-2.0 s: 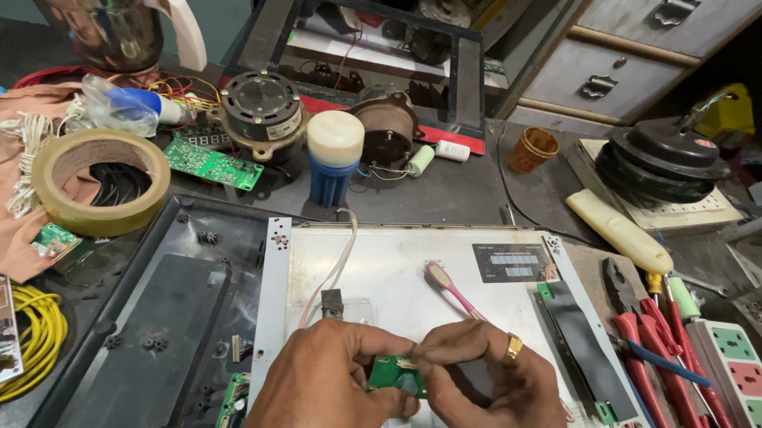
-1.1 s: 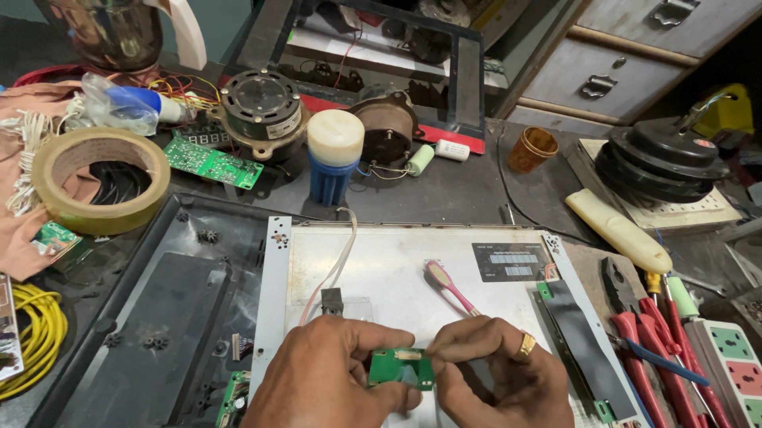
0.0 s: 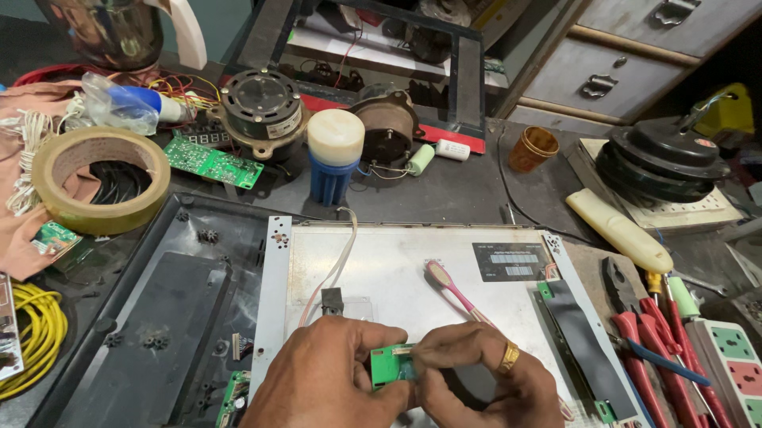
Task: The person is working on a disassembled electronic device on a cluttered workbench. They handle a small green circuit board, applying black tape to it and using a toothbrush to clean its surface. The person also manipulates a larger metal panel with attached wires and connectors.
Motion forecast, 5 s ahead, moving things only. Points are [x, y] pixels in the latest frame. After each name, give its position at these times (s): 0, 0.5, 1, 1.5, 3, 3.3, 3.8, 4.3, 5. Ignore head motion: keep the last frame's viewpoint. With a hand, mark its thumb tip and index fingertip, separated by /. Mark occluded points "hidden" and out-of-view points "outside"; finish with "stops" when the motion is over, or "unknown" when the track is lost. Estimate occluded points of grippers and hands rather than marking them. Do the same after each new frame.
small green circuit board: [399, 365] [399, 365] [404, 364] [404, 342] [412, 347] [401, 355] [350, 360] [360, 351] [380, 318]
pink toothbrush: [469, 308] [469, 308] [469, 308] [488, 301] [511, 311] stops
pink and white wire: [337, 267] [337, 267] [337, 267] [337, 267] [337, 267] [337, 267] [324, 292] [341, 306] [305, 274]
left hand: [404, 397]/[390, 354] [405, 398]/[397, 354] [408, 397]/[406, 356] [416, 369]/[406, 342] [381, 323]/[387, 318] [384, 321]/[386, 315] [296, 309]/[289, 306] [308, 332]/[322, 313] [309, 346]/[308, 320]
right hand: [426, 374]/[436, 369] [435, 370]/[441, 364] [450, 362]/[459, 355] [446, 366]/[454, 356] [412, 394]/[421, 372] [393, 415]/[408, 334] [341, 419]/[350, 349] [359, 391]/[355, 340] [405, 326]/[390, 319]

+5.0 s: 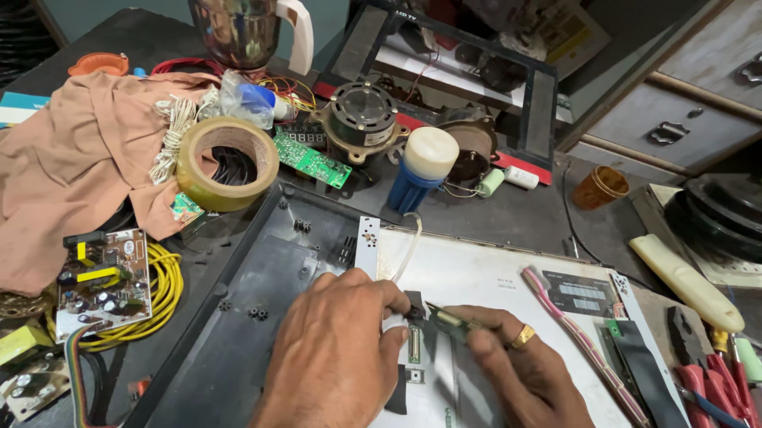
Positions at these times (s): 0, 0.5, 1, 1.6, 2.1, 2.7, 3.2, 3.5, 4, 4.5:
small green circuit board: [452, 323] [452, 314] [430, 339] [436, 352] [441, 349] [432, 336] stops
left hand: [396, 337]/[396, 313] [399, 323]/[405, 314] [398, 325]/[403, 315] [395, 320]/[402, 301] [393, 334]/[405, 300] [382, 322]/[402, 298] [378, 326]/[404, 299] [381, 324]/[404, 300] [383, 327]/[406, 302] [384, 326]/[406, 296]
right hand: [479, 335]/[459, 327] [476, 330]/[458, 310] [427, 387]/[422, 332] [429, 398]/[429, 348] [442, 395]/[440, 356] [436, 380]/[442, 359] [428, 387]/[436, 372] [428, 386]/[433, 362] [424, 386]/[430, 357] [431, 386]/[430, 349]

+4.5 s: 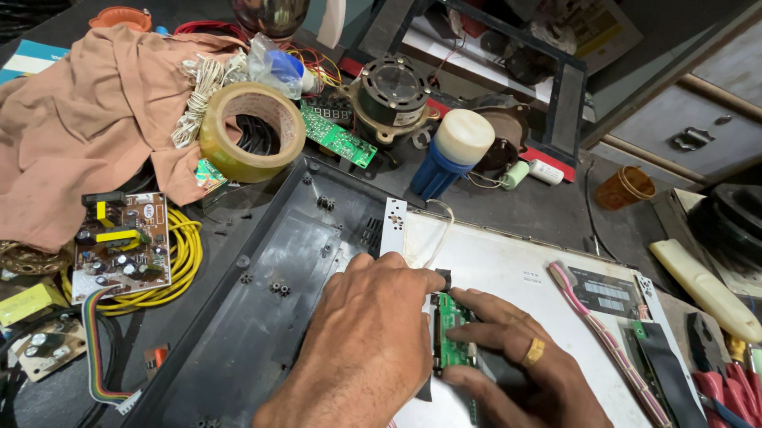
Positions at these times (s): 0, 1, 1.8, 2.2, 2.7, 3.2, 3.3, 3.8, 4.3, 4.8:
pink and white wire: [436, 254] [405, 256] [386, 245] [393, 240] [394, 237] [395, 237] [396, 237] [438, 240] [454, 250] [454, 252]
left hand: [406, 316]/[429, 287] [416, 334]/[419, 314] [439, 321]/[411, 300] [445, 307]/[419, 292] [448, 305]/[425, 294] [437, 297]/[422, 290] [430, 295]/[420, 294] [440, 291]/[432, 280] [435, 307]/[433, 300] [436, 306]/[432, 298]
right hand: [450, 382]/[450, 343] [458, 376]/[456, 334] [444, 340]/[430, 316] [395, 308]/[403, 299] [373, 301]/[383, 302] [453, 337]/[434, 311] [471, 354]/[451, 327] [449, 371]/[450, 341] [446, 382]/[447, 355] [434, 378]/[442, 359]

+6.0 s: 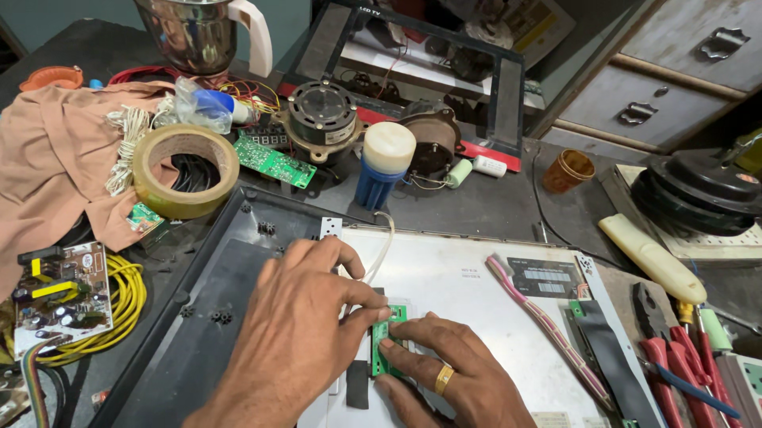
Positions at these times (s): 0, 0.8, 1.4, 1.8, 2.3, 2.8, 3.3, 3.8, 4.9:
strip of black tape: [357, 384] [356, 384] [356, 385] [404, 343] [385, 363] [379, 376] [376, 382] stops
left hand: [374, 319]/[374, 308] [378, 317]/[363, 323] [337, 272]/[323, 271] [350, 287]/[334, 308] [361, 333]/[343, 351] [373, 353]/[350, 354] [368, 364]/[354, 358] [375, 364]/[352, 358] [373, 368]/[357, 357]
right hand: [380, 385]/[380, 351] [383, 389]/[380, 352] [358, 422]/[364, 391] [427, 336]/[424, 339] [405, 383]/[409, 377] [387, 395]/[400, 387] [382, 400]/[392, 391] [382, 409]/[388, 398] [388, 406]/[374, 393]

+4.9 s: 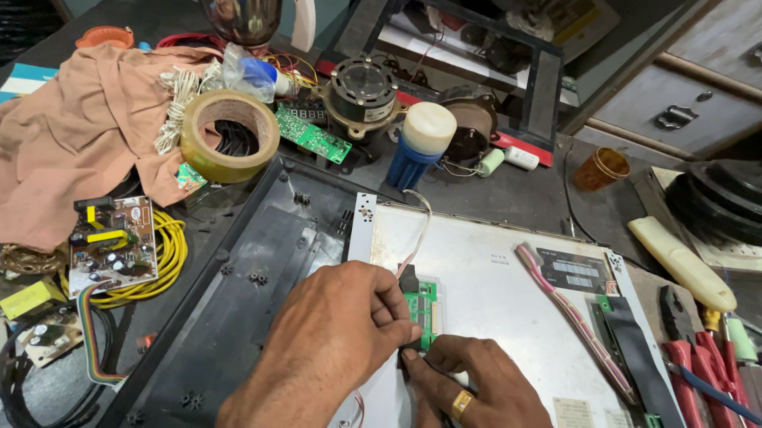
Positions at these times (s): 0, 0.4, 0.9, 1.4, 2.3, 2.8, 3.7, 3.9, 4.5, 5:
pink and white wire: [410, 258] [410, 258] [410, 258] [410, 258] [430, 250] [434, 252] [388, 241] [393, 248] stops
left hand: [409, 338]/[393, 326] [406, 343]/[391, 329] [399, 350]/[386, 327] [407, 323]/[388, 308] [406, 265]/[395, 259] [418, 287]/[406, 269] [410, 281]/[389, 260] [405, 289]/[389, 262] [402, 303]/[404, 278] [404, 327]/[402, 288]
right hand: [415, 378]/[404, 362] [420, 388]/[408, 367] [417, 399]/[407, 369] [407, 408]/[398, 372] [397, 393]/[411, 338] [396, 388]/[410, 336] [384, 376]/[413, 292] [384, 378]/[412, 297] [430, 366]/[446, 282] [435, 366]/[442, 289]

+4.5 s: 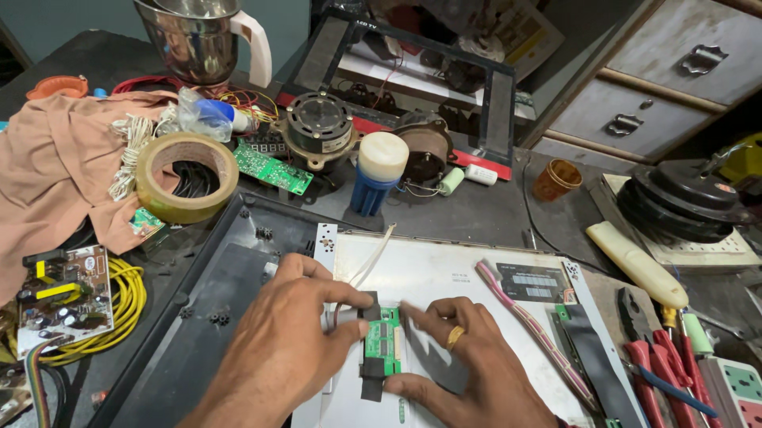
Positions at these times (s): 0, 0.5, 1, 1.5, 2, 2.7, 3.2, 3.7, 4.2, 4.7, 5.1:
left hand: [362, 332]/[364, 305] [365, 356]/[362, 316] [368, 329]/[360, 319] [320, 300]/[300, 303] [313, 295]/[290, 294] [316, 296]/[291, 293] [312, 297]/[291, 302] [297, 302]/[276, 301] [284, 290]/[269, 293] [286, 292]/[270, 294] [301, 298]/[279, 300]
right hand: [392, 393]/[406, 306] [397, 392]/[403, 313] [394, 387]/[400, 310] [617, 282]/[618, 271] [600, 315]/[592, 315] [493, 343]/[506, 331] [485, 351]/[497, 342] [666, 316]/[663, 312] [648, 334]/[651, 329] [629, 308]/[634, 304] [585, 307]/[589, 309]

